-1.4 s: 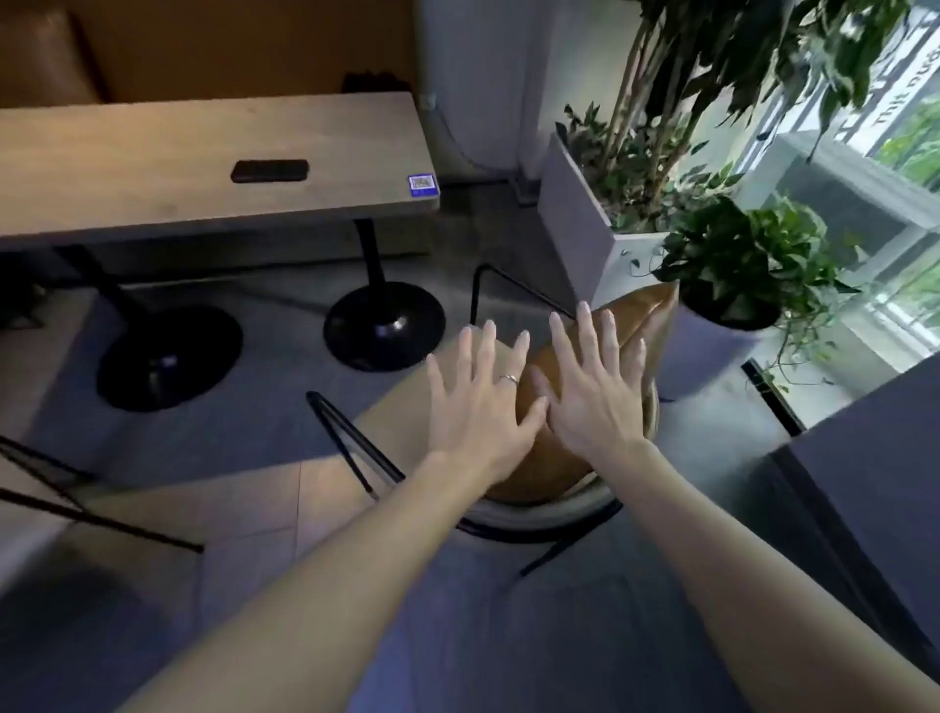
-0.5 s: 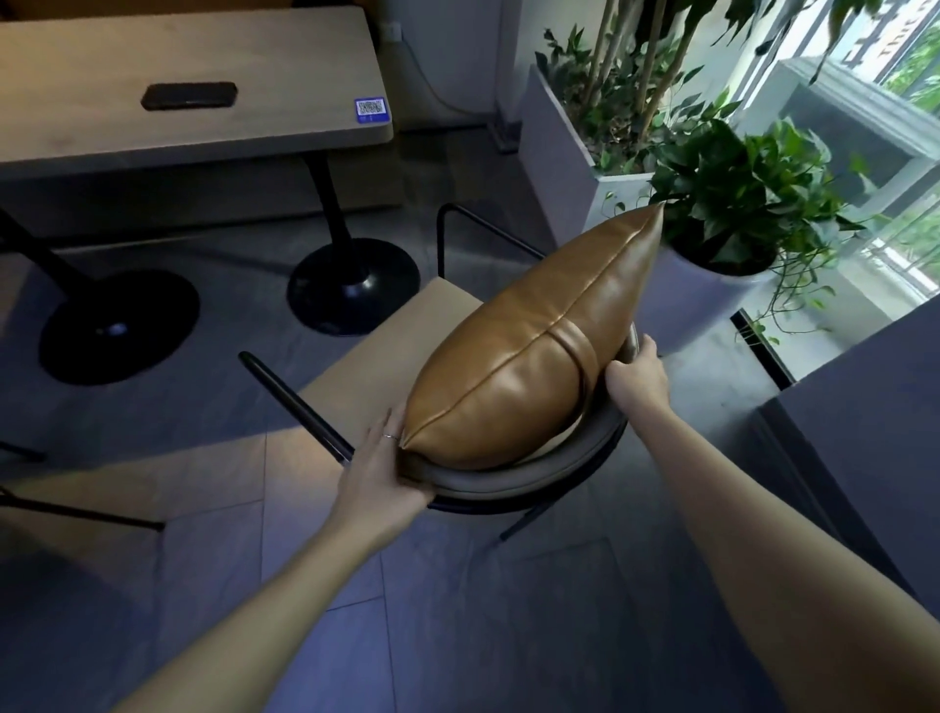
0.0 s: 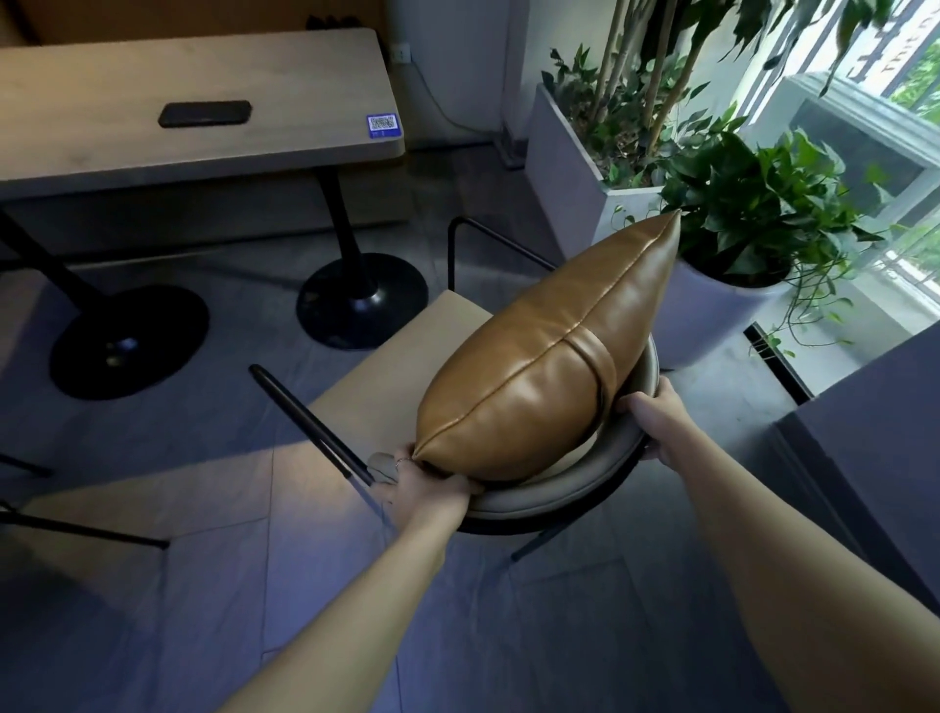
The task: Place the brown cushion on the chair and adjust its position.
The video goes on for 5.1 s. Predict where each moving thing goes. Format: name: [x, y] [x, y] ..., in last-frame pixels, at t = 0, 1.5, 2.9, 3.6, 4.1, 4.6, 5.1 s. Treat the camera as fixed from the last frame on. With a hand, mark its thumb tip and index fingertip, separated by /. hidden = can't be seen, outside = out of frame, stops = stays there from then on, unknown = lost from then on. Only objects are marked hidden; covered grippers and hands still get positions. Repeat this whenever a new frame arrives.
beige chair with black metal frame: [543, 494] [330, 472] [333, 424] [321, 366] [325, 352] [326, 356] [330, 358]
brown leather cushion: [546, 365] [317, 363] [291, 318] [270, 262] [269, 245] [266, 243] [242, 227]
left hand: [474, 485]/[435, 460] [200, 436]/[123, 412] [221, 396]/[191, 377] [210, 327]/[188, 314] [210, 305]/[186, 292] [200, 297]/[135, 282] [356, 227]/[319, 151]
right hand: [618, 408]/[631, 389] [402, 406]/[453, 417] [383, 370]/[421, 378] [356, 312]/[386, 322] [355, 297]/[385, 311] [350, 297]/[394, 309] [370, 271]/[423, 287]

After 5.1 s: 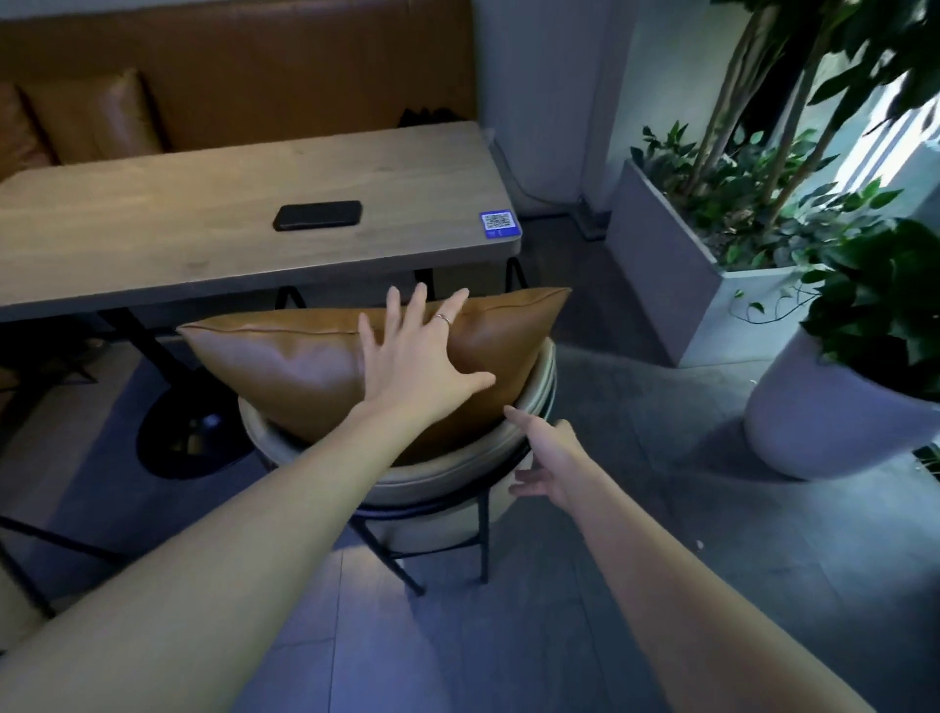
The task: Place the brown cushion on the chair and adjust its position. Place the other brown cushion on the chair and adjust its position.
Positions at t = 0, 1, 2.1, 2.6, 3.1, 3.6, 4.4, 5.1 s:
beige chair with black metal frame: [426, 478] [412, 488] [76, 492] stops
brown leather cushion: [367, 368] [348, 374] [391, 383] [207, 402] stops
left hand: [498, 367]/[459, 277] [496, 377]/[475, 297] [302, 306]/[287, 243] unknown
right hand: [501, 407]/[553, 416] [510, 400]/[542, 418] [410, 328]/[458, 327] unknown

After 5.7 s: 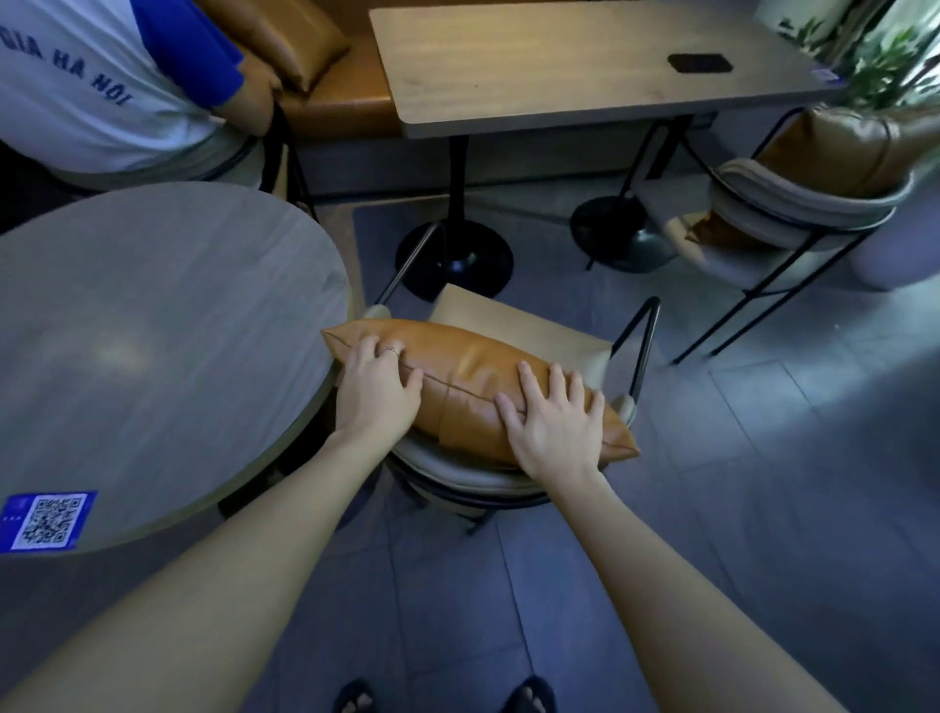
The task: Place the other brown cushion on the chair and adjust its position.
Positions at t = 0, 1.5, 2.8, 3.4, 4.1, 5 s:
beige chair with black metal frame: [470, 475] [460, 441] [523, 321] [524, 272] [513, 265] [528, 267]
brown leather cushion: [470, 390] [505, 373] [537, 267] [538, 226] [540, 217] [549, 216]
left hand: [418, 365]/[397, 344] [411, 400]/[384, 379] [474, 307]/[424, 305] [486, 259]/[446, 272] [457, 249]/[412, 246] [461, 249]/[449, 265]
right hand: [503, 395]/[527, 365] [515, 440]/[590, 454] [562, 308]/[608, 303] [563, 258]/[593, 258] [512, 292]/[519, 270] [521, 283]/[505, 267]

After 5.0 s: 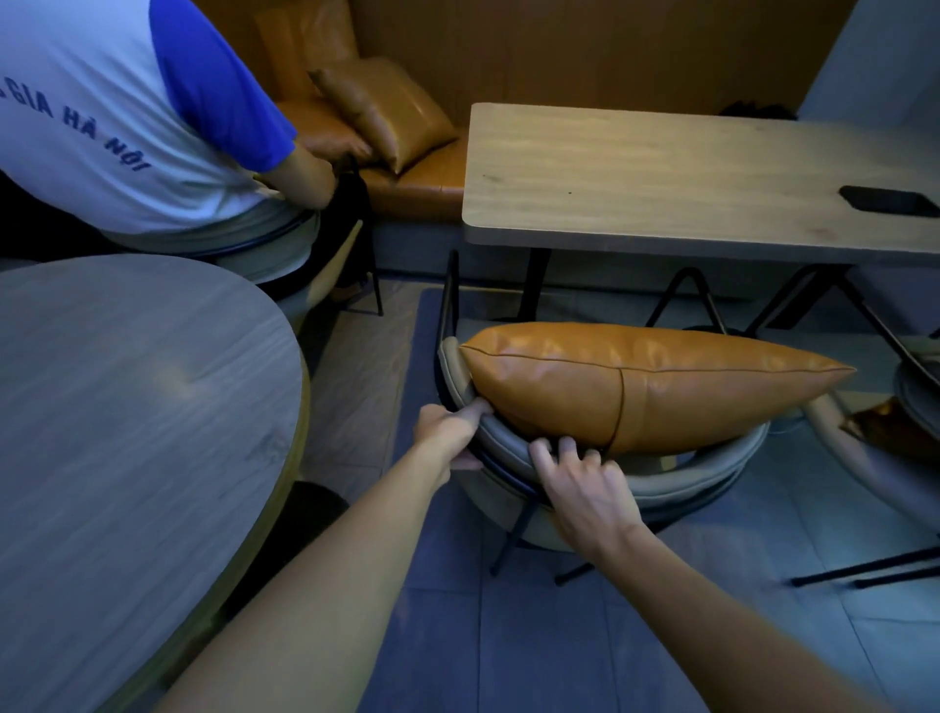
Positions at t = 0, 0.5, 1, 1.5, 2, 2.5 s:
beige chair with black metal frame: [587, 478] [623, 495] [621, 498] [628, 486] [625, 485] [618, 484]
brown leather cushion: [639, 385] [662, 400] [664, 398] [674, 389] [674, 391] [665, 389]
left hand: [494, 409]/[474, 425] [515, 423]/[489, 437] [517, 429]/[502, 437] [534, 425]/[514, 432] [530, 424]/[506, 431] [520, 420]/[491, 427]
right hand: [573, 487]/[553, 453] [563, 512]/[557, 453] [531, 500]/[548, 463] [539, 479]/[560, 449] [544, 469]/[561, 447] [532, 466]/[549, 445]

